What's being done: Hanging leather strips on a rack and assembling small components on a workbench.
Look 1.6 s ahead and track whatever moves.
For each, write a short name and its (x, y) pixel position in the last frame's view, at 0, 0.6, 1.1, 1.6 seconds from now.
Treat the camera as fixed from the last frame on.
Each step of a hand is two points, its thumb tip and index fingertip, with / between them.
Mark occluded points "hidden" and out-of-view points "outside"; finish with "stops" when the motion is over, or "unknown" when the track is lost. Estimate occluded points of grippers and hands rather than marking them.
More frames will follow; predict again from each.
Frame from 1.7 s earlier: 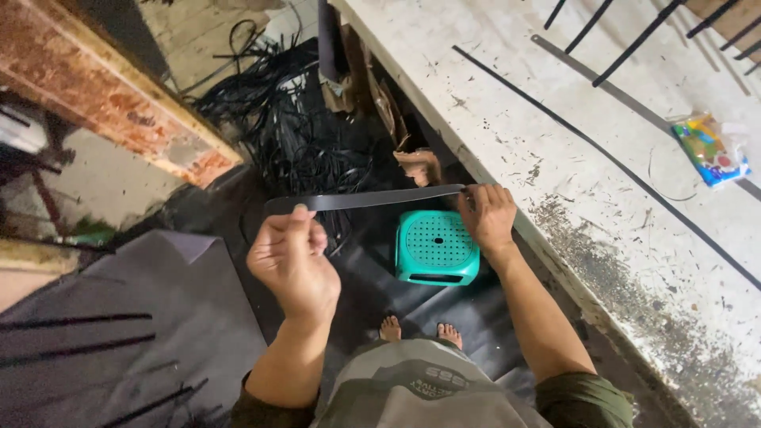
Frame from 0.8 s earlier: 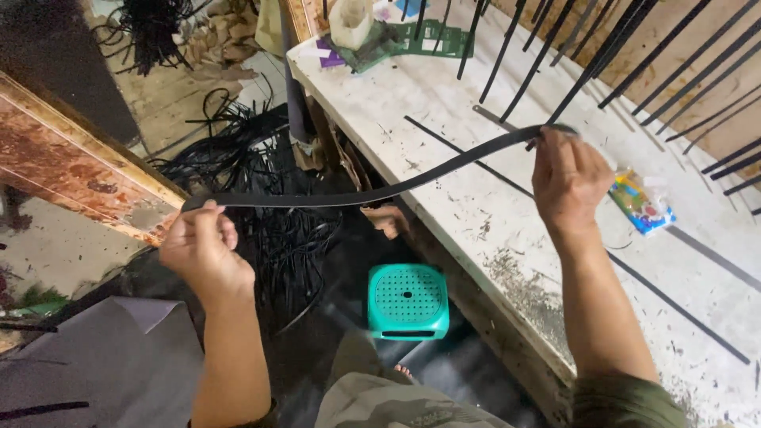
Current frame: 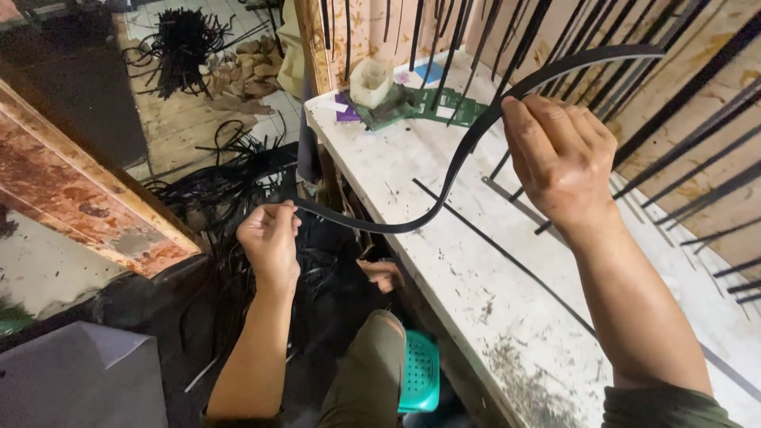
black leather strip: (445, 196) outside outside hidden
left hand: (289, 203)/(294, 211) (248, 71)/(263, 80) outside outside
right hand: (512, 99)/(512, 105) outside unknown

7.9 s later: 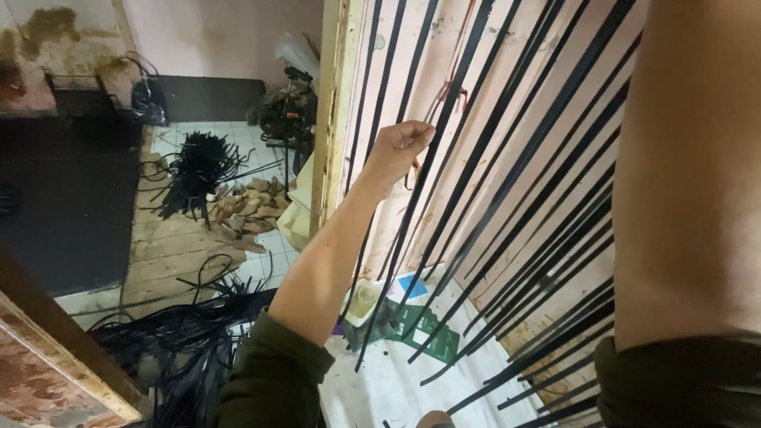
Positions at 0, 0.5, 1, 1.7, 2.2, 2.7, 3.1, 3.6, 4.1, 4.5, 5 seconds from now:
black leather strip: (440, 125) (425, 123) (414, 149) hidden hidden hidden hidden hidden hidden hidden hidden
left hand: (434, 131)/(438, 135) (418, 123)/(423, 125) (403, 147)/(410, 133) outside outside outside outside unknown

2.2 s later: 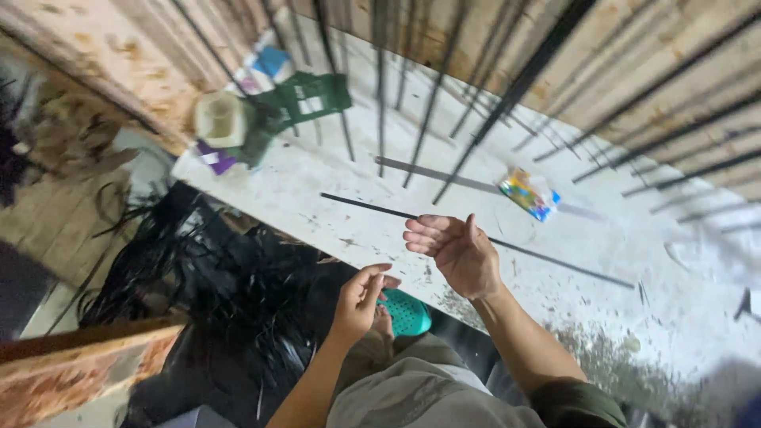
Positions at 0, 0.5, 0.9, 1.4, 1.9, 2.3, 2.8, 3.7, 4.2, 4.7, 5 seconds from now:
left hand: (381, 278)/(392, 268) (616, 383)/(630, 367) outside outside outside outside outside outside outside outside outside
right hand: (474, 218)/(421, 220) (629, 371)/(616, 362) outside outside outside outside outside outside outside outside outside

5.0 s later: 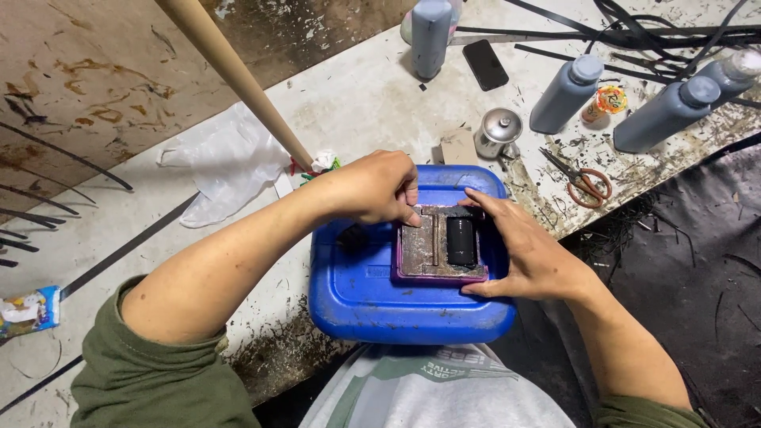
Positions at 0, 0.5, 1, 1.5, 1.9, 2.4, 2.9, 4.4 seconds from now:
stained forked metal lid: (424, 243) (436, 244) (386, 270) (390, 270) (414, 264) (408, 252) (412, 240) (392, 216)
left hand: (416, 229)/(404, 208) (403, 253)/(397, 247) (345, 268)/(331, 276) (378, 318)/(372, 307) (403, 329)/(407, 312) (402, 317)/(403, 303) (393, 267)/(391, 262) (371, 230)/(362, 239)
right hand: (469, 293)/(465, 187) (468, 293)/(496, 167) (470, 299)/(491, 174) (475, 315)/(473, 287) (423, 305)/(418, 310) (418, 287)/(415, 304) (425, 278)/(418, 299) (558, 207)/(556, 202)

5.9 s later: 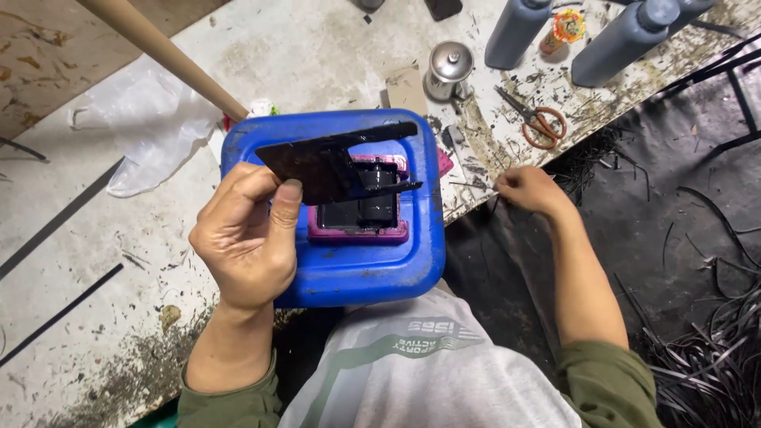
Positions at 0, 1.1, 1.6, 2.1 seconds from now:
stained forked metal lid: (323, 166) (325, 163) (330, 180) (337, 192)
left hand: (292, 179)/(288, 195) (289, 178)/(293, 175) (296, 185)/(300, 182) (300, 186)/(303, 179)
right hand: (496, 186)/(510, 196) (462, 207)/(462, 206) (488, 180)/(487, 173) (496, 185)/(492, 178)

